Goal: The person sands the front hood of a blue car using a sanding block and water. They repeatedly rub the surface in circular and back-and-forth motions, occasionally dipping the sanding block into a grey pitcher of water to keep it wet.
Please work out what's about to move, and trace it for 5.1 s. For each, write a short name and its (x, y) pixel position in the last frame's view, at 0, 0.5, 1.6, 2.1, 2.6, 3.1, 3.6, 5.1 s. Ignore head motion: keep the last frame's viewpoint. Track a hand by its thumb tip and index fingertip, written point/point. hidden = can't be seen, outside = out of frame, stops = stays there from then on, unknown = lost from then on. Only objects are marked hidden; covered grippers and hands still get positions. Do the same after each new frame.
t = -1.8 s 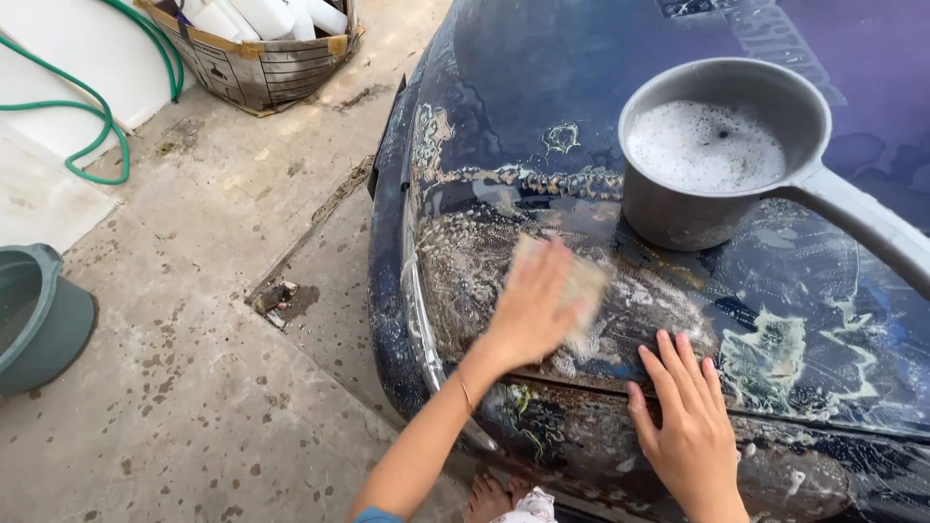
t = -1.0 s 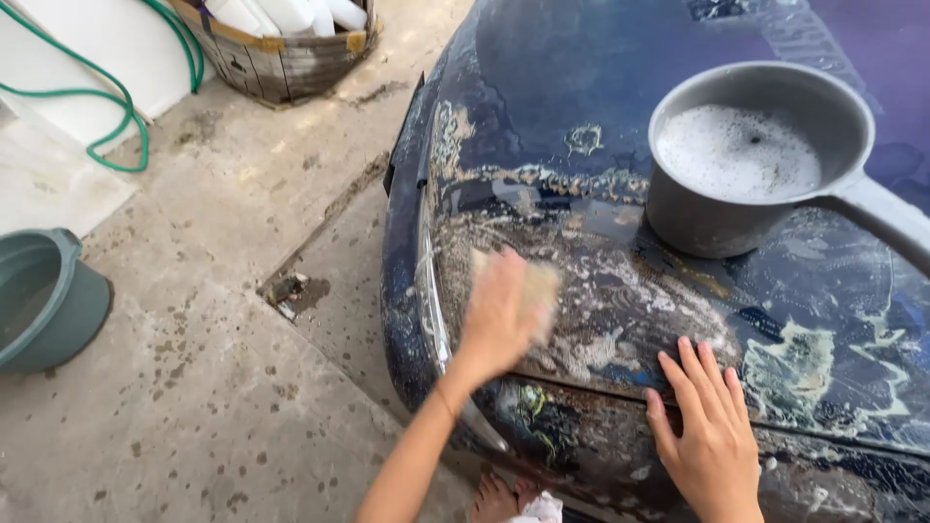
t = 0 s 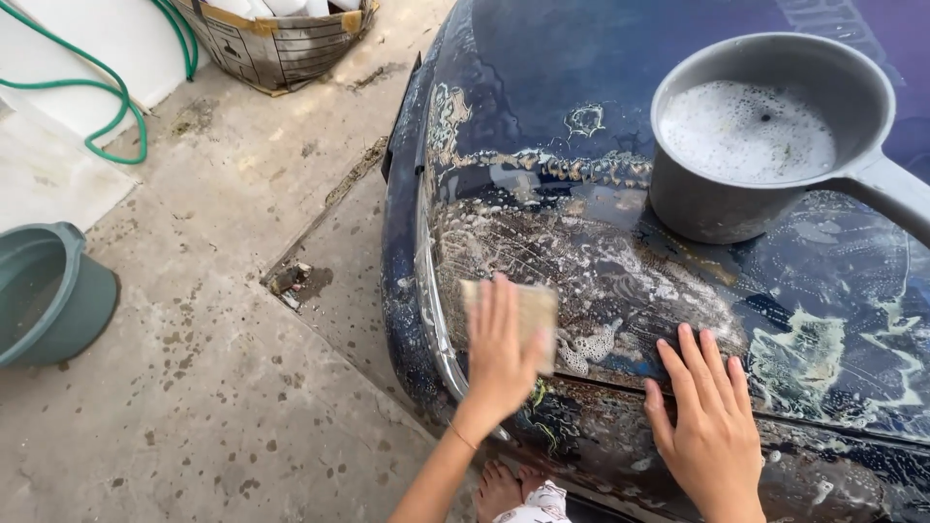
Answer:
beige sandpaper pad: (509, 324) (514, 307) (523, 290) (513, 251) (475, 243) (457, 198) (433, 200) (497, 236)
left hand: (539, 328)/(507, 282) (545, 319)/(504, 265) (547, 306)/(514, 246) (542, 253)/(506, 215) (486, 238)/(458, 206) (470, 193)/(437, 176) (445, 188)/(418, 185) (510, 240)/(500, 202)
right hand: (645, 387)/(663, 343) (649, 388)/(661, 347) (642, 386)/(654, 344) (625, 387)/(623, 338) (626, 385)/(622, 340) (632, 384)/(628, 341) (631, 380)/(628, 337) (634, 386)/(635, 342)

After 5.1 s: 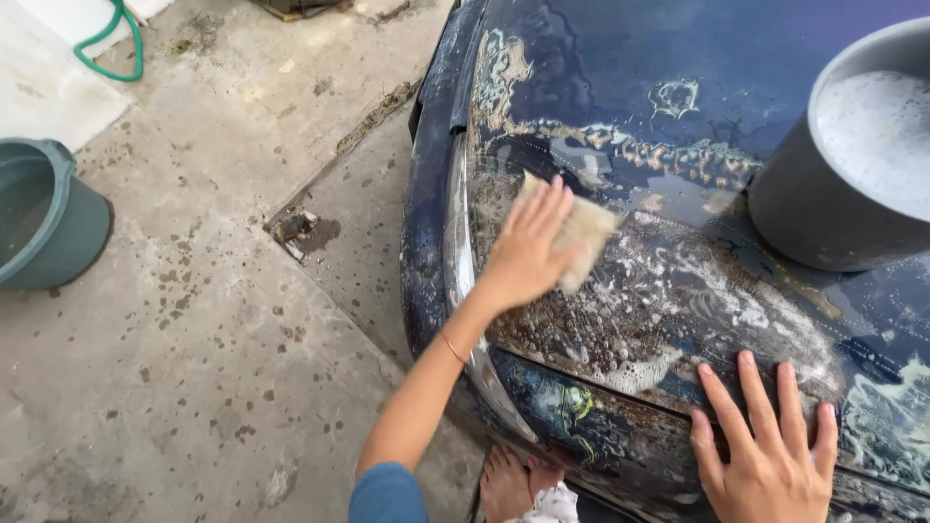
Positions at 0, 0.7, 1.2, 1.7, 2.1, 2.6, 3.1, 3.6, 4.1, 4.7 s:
beige sandpaper pad: (562, 230) (529, 204) (587, 250) (595, 239) (605, 245) (628, 251) (623, 261) (572, 223) (629, 254) (588, 211)
left hand: (581, 237)/(569, 189) (557, 183)/(549, 227) (607, 264)/(594, 210) (613, 252)/(608, 198) (631, 260)/(618, 201) (706, 325)/(693, 253) (675, 245)/(625, 199) (608, 216)/(599, 171) (677, 257)/(672, 210) (625, 203)/(614, 164)

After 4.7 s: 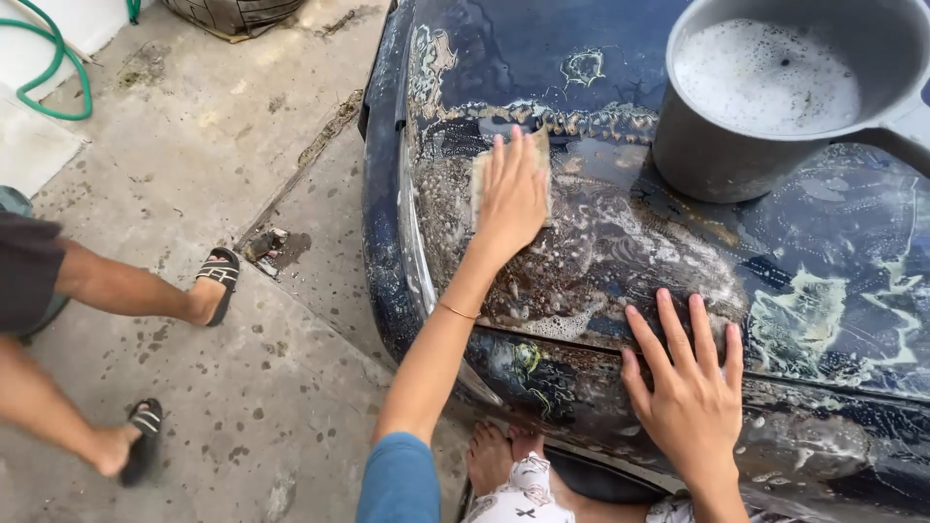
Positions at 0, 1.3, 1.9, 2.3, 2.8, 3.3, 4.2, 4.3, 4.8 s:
beige sandpaper pad: (511, 180) (550, 209) (545, 198) (540, 202) (494, 191) (478, 212) (509, 290) (508, 295) (461, 275)
left hand: (541, 168)/(528, 134) (585, 195)/(572, 179) (575, 177)/(562, 160) (556, 194)/(565, 188) (523, 176)/(502, 143) (502, 198)/(482, 163) (544, 286)/(525, 240) (543, 294)/(528, 246) (483, 265)/(464, 228)

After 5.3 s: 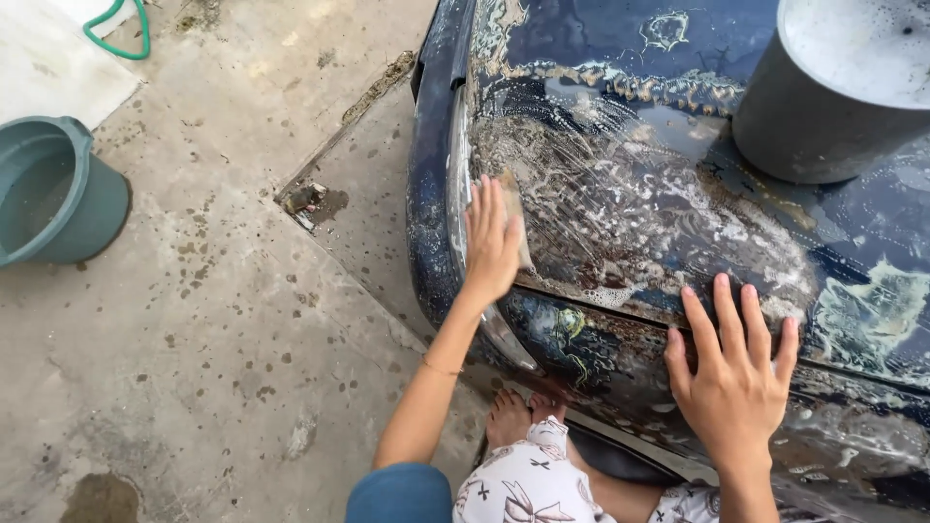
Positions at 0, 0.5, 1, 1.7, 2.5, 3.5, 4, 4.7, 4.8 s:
beige sandpaper pad: (500, 224) (528, 253) (579, 265) (568, 196) (571, 168) (621, 175) (626, 178) (628, 237) (615, 203)
left hand: (514, 212)/(491, 180) (557, 246)/(537, 203) (617, 275)/(611, 223) (606, 185)/(583, 146) (607, 159)/(588, 121) (664, 179)/(660, 136) (674, 179)/(672, 133) (666, 251)/(669, 196) (662, 199)/(661, 159)

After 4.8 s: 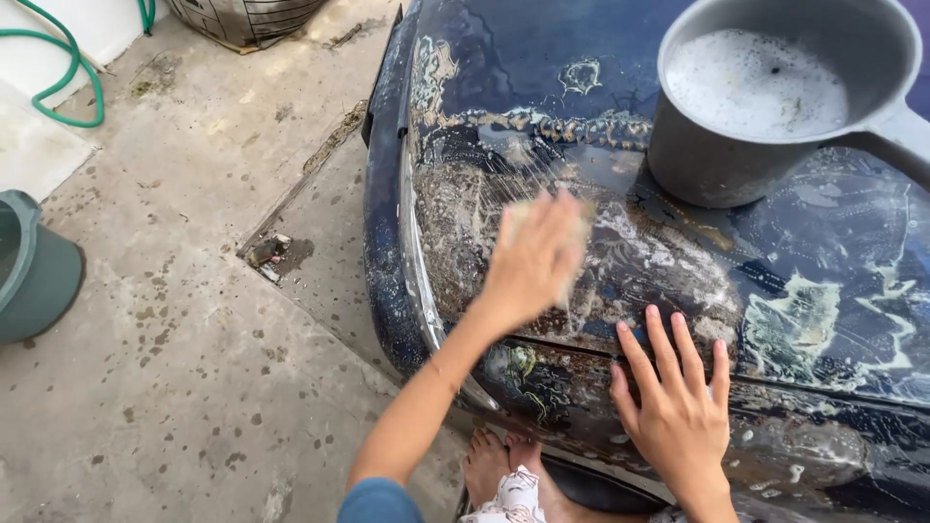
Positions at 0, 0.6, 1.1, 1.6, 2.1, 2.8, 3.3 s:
beige sandpaper pad: (545, 244) (529, 263) (511, 253) (476, 228) (449, 209) (458, 246) (473, 272)
left hand: (585, 239)/(584, 199) (563, 261)/(556, 218) (548, 246)/(537, 203) (505, 209)/(492, 178) (469, 190)/(449, 166) (487, 232)/(470, 199) (507, 268)/(490, 224)

